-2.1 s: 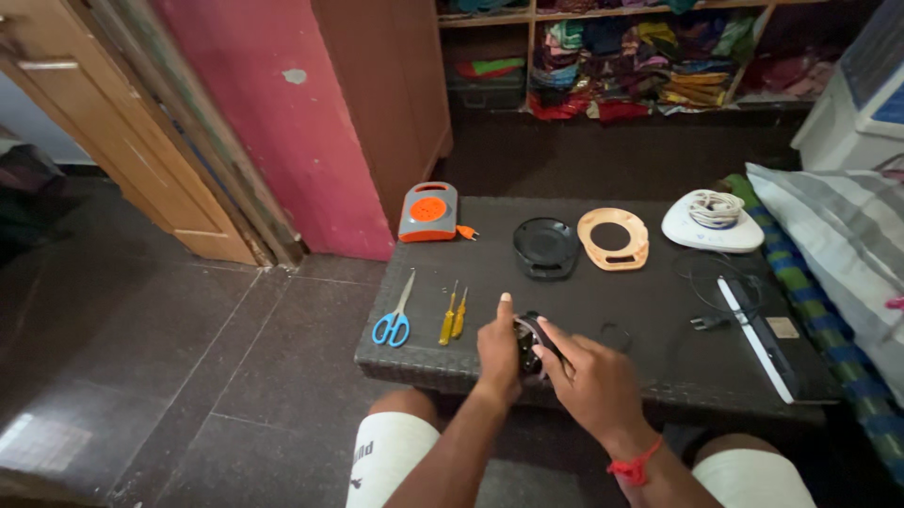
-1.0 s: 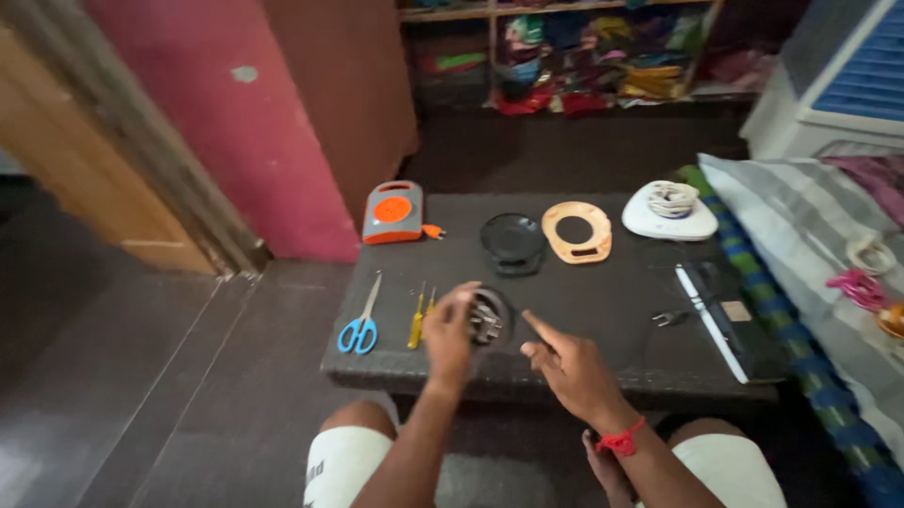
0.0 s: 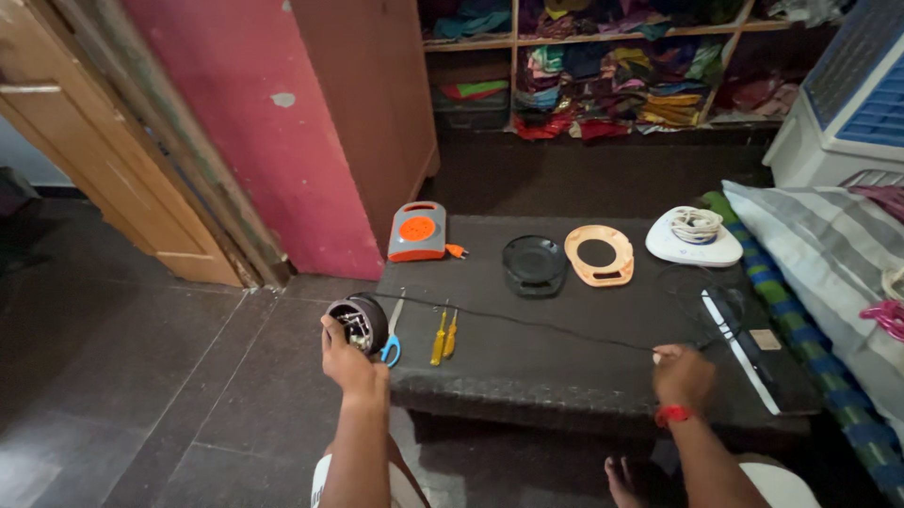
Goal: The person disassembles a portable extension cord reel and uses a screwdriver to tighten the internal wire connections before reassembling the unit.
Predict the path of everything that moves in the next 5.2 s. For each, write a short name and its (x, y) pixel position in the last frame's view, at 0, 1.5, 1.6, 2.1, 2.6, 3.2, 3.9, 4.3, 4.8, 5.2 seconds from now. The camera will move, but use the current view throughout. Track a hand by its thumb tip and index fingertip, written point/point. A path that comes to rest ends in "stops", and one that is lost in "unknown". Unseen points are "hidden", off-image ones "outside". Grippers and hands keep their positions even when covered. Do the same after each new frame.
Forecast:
black extension reel spool with cord: (357, 325) (493, 347) (497, 346) (520, 384) (501, 358) (512, 356) (533, 388) (503, 362) (505, 358) (501, 367)
left hand: (322, 323)/(334, 309) (474, 323)/(489, 312) (475, 327)/(494, 316) (527, 341)/(525, 342) (468, 326)/(492, 328) (493, 324)/(503, 314) (539, 350)/(534, 350) (473, 317)/(500, 334) (459, 321)/(493, 329) (485, 316)/(496, 340)
right hand: (658, 357)/(654, 352) (493, 380)/(520, 335) (494, 370)/(518, 319) (529, 368)/(525, 351) (520, 373)/(525, 336) (540, 361)/(536, 329) (535, 364)/(533, 356) (518, 371)/(522, 339) (507, 384)/(514, 330) (499, 390)/(501, 340)

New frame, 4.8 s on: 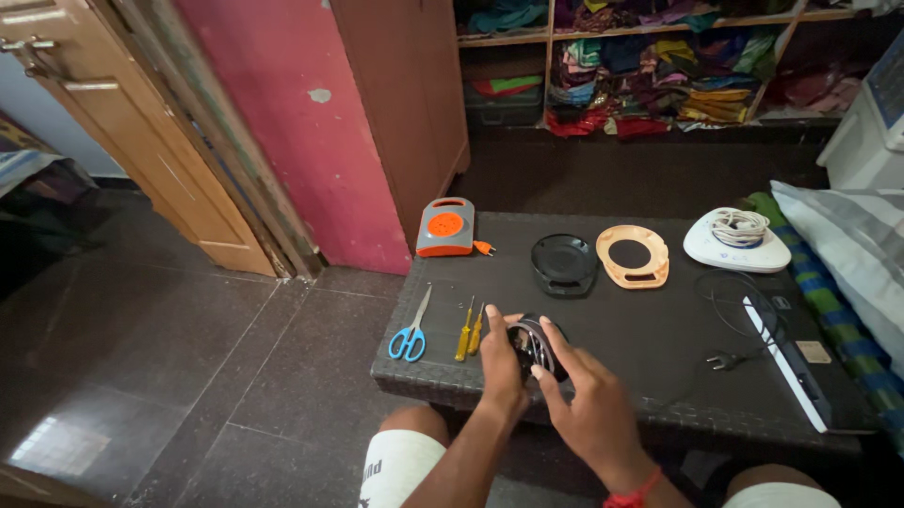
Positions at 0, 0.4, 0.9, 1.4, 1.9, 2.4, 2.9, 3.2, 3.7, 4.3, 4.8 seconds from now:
black extension reel spool with cord: (535, 347) (531, 356) (524, 353) (513, 350) (498, 344) (494, 348) (524, 348) (533, 359) (522, 357) (520, 354) (535, 342)
left hand: (488, 309)/(523, 318) (515, 305)/(525, 329) (484, 324)/(506, 327) (480, 307)/(501, 317) (454, 324)/(479, 324) (455, 331)/(481, 329) (488, 337)/(513, 331) (506, 307)/(520, 325) (499, 302)/(513, 324) (489, 307)/(510, 327) (508, 307)/(529, 322)
right hand: (537, 372)/(546, 319) (529, 378)/(532, 329) (533, 376)/(531, 335) (527, 370)/(525, 334) (534, 397)/(505, 345) (532, 393)/(506, 340) (532, 368)/(544, 324) (545, 371)/(538, 332) (530, 370)/(539, 340) (532, 379)/(527, 333) (548, 355)/(547, 324)

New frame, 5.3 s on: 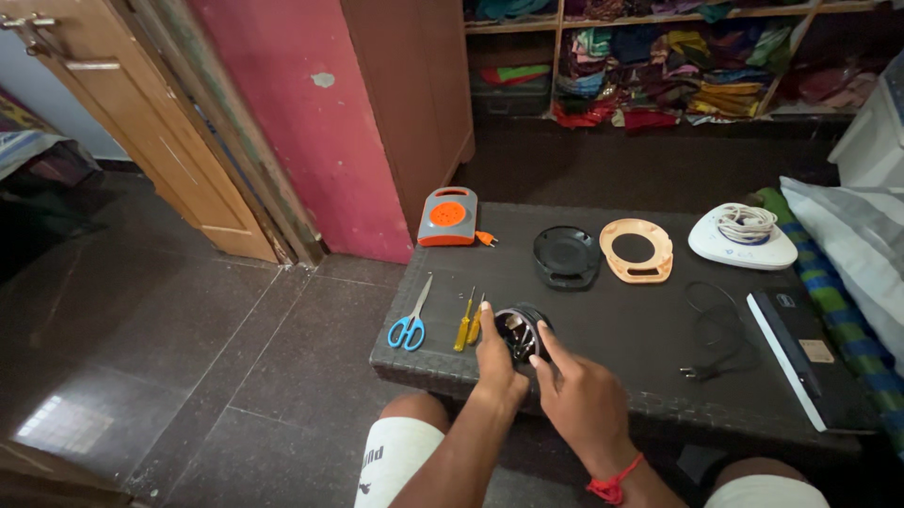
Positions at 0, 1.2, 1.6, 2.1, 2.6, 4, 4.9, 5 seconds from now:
black extension reel spool with cord: (520, 336) (535, 327) (537, 345) (514, 324) (504, 323) (534, 337) (547, 357) (546, 359)
left hand: (482, 306)/(513, 313) (495, 314)/(525, 309) (517, 291)/(533, 312) (469, 290)/(506, 291) (467, 278)/(500, 284) (484, 333)/(524, 336) (527, 305)/(530, 341) (529, 307)/(532, 339)
right hand: (536, 362)/(540, 320) (544, 349)/(560, 303) (542, 359)/(547, 322) (577, 341)/(555, 356) (588, 376)/(580, 376) (529, 368)/(557, 316) (555, 370)/(548, 323) (552, 371)/(552, 326)

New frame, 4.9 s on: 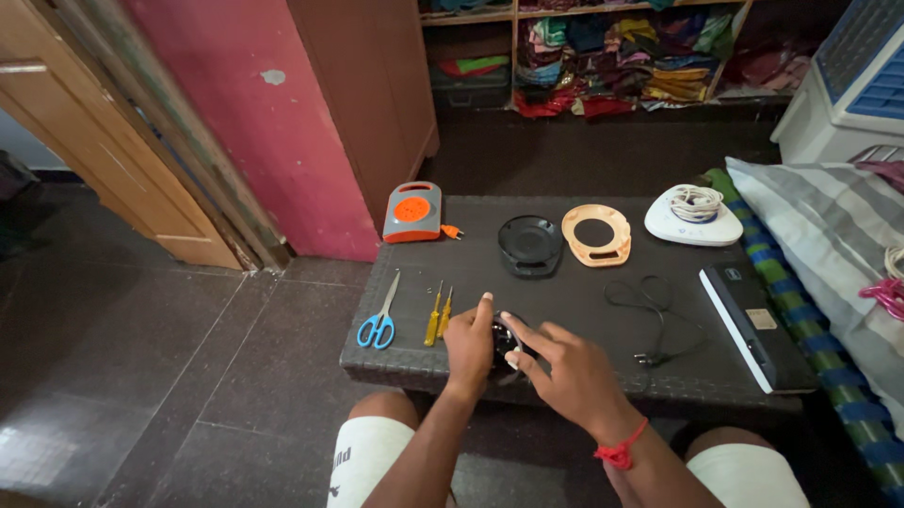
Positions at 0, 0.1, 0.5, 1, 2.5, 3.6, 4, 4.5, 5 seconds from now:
black extension reel spool with cord: (507, 346) (505, 348) (497, 340) (493, 333) (482, 328) (516, 345) (505, 346) (492, 340) (486, 339)
left hand: (486, 297)/(492, 331) (488, 298)/(494, 330) (464, 296)/(490, 321) (455, 292)/(484, 312) (442, 310)/(475, 313) (504, 293)/(501, 321) (483, 291)/(483, 323) (451, 291)/(483, 314) (442, 318)/(465, 317)
right hand: (512, 358)/(504, 312) (509, 359)/(508, 314) (510, 351)/(515, 317) (521, 339)/(515, 318) (481, 371)/(501, 321) (519, 343)/(515, 324) (507, 349)/(518, 342) (503, 356)/(499, 328) (490, 357)/(497, 325)

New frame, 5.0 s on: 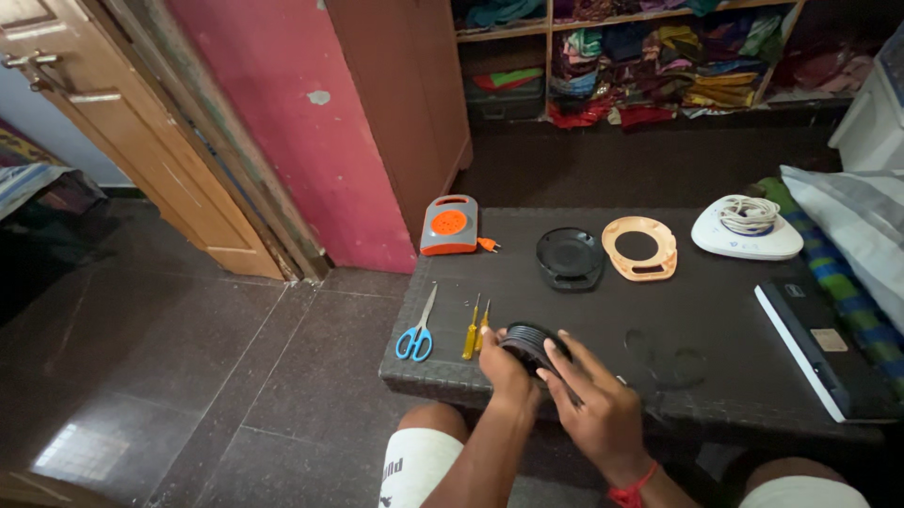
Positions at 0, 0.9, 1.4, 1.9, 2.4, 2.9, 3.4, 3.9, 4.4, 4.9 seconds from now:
black extension reel spool with cord: (533, 353) (557, 356) (535, 358) (549, 348) (550, 349) (545, 340) (660, 374) (664, 350) (578, 345) (559, 347)
left hand: (484, 329)/(508, 329) (524, 305)/(541, 328) (491, 320)/(518, 328) (501, 311)/(533, 322) (504, 306)/(528, 326) (495, 302)/(517, 308) (633, 337)/(650, 311) (633, 311)/(655, 303) (523, 290)/(575, 313) (502, 304)/(551, 315)
right hand: (541, 373)/(549, 340) (554, 372)/(549, 332) (531, 399)/(552, 332) (562, 364)/(553, 327) (554, 367)/(548, 336) (565, 388)/(561, 348) (714, 367)/(694, 332) (710, 347)/(691, 316) (597, 366)/(590, 341) (576, 364)/(576, 348)

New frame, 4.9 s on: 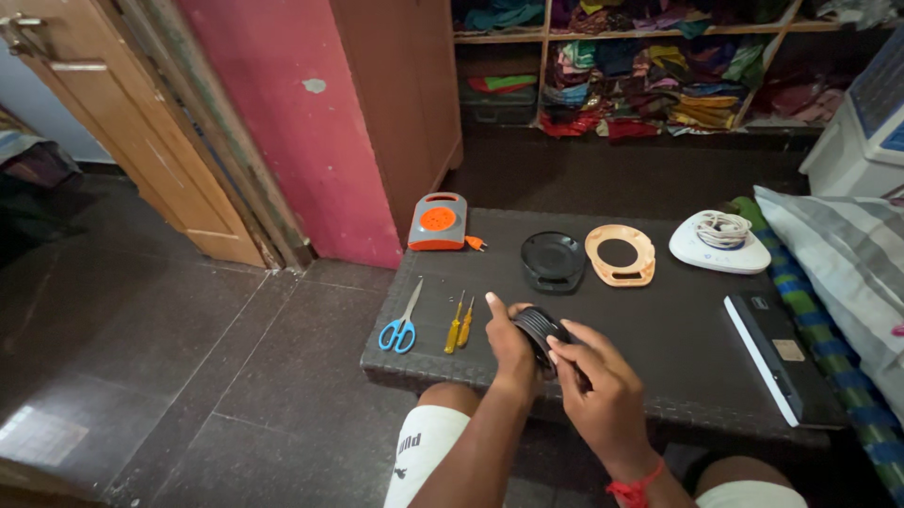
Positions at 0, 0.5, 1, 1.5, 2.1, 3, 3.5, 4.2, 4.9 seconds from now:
black extension reel spool with cord: (538, 339) (534, 337) (553, 340) (554, 353) (524, 337) (532, 342) (528, 340) (574, 356) (572, 335)
left hand: (486, 298)/(532, 310) (488, 319)/(529, 314) (495, 298)/(533, 312) (515, 302)/(544, 324) (478, 323)/(510, 323) (484, 329)/(519, 328) (468, 334)/(510, 345) (568, 313)/(566, 326) (569, 294)/(571, 294)
right hand: (554, 353)/(555, 338) (543, 375)/(545, 328) (582, 353)/(569, 314) (564, 357)/(565, 340) (535, 379)/(541, 334) (553, 356)/(562, 366) (542, 364)/(555, 347) (583, 351)/(577, 331) (595, 373)/(602, 345)

